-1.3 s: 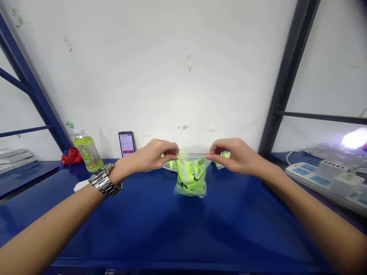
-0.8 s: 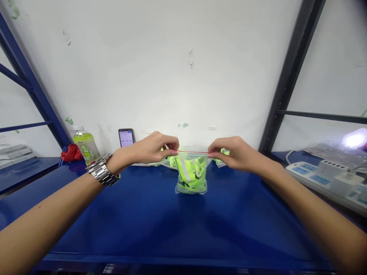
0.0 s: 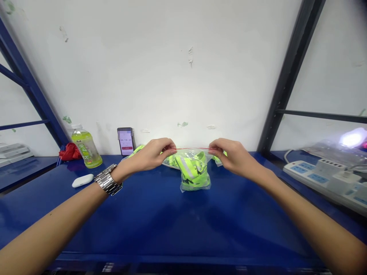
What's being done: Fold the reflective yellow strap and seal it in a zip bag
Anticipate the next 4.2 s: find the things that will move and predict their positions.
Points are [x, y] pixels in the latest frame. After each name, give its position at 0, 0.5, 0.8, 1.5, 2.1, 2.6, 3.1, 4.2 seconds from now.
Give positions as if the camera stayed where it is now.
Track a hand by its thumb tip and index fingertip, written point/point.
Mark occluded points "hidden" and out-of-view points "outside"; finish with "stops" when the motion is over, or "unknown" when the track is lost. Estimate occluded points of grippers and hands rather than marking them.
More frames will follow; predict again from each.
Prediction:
left hand: [176, 151]/[175, 153] [175, 152]/[174, 154] [179, 154]/[177, 154] [180, 155]/[178, 157] [182, 156]/[181, 157] [185, 157]/[183, 157] [187, 158]/[184, 161] [181, 154]/[178, 157]
right hand: [211, 151]/[211, 154] [213, 151]/[215, 155] [212, 154]/[213, 156] [208, 153]/[207, 158] [203, 156]/[204, 157] [203, 155]/[203, 158] [197, 158]/[199, 163] [203, 154]/[199, 157]

